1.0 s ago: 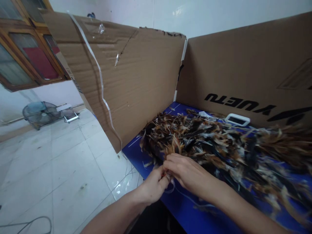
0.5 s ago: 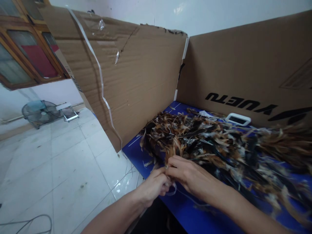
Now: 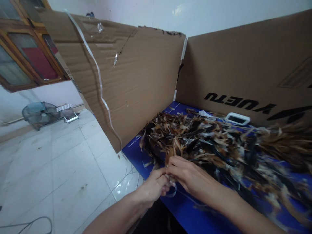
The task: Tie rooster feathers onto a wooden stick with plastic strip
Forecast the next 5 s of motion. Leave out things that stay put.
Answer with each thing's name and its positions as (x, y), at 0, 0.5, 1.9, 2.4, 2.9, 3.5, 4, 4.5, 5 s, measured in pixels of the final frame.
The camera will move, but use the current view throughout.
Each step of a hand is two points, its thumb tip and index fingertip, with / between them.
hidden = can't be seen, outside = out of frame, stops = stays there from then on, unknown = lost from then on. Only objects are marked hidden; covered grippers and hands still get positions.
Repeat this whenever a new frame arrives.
stick with tied rooster feathers and plastic strip: (172, 155) (169, 159) (153, 152) (152, 152) (142, 148) (145, 148) (149, 149) (162, 151) (170, 150)
small pale rooster feather: hidden hidden hidden hidden hidden (185, 143) (203, 142) (161, 169) (166, 171)
left hand: (173, 176)/(173, 180) (167, 170)/(164, 175) (149, 162)/(145, 168) (147, 162)/(145, 168) (138, 159)/(137, 163) (140, 159)/(139, 164) (147, 161)/(144, 165) (160, 166)/(162, 171) (164, 172)/(171, 172)
right hand: (171, 173)/(168, 179) (221, 147)/(216, 142) (206, 149)/(205, 143) (209, 147)/(207, 142) (174, 150)/(168, 148) (185, 147)/(182, 137) (201, 144)/(197, 136) (168, 166)/(164, 170) (172, 166)/(169, 171)

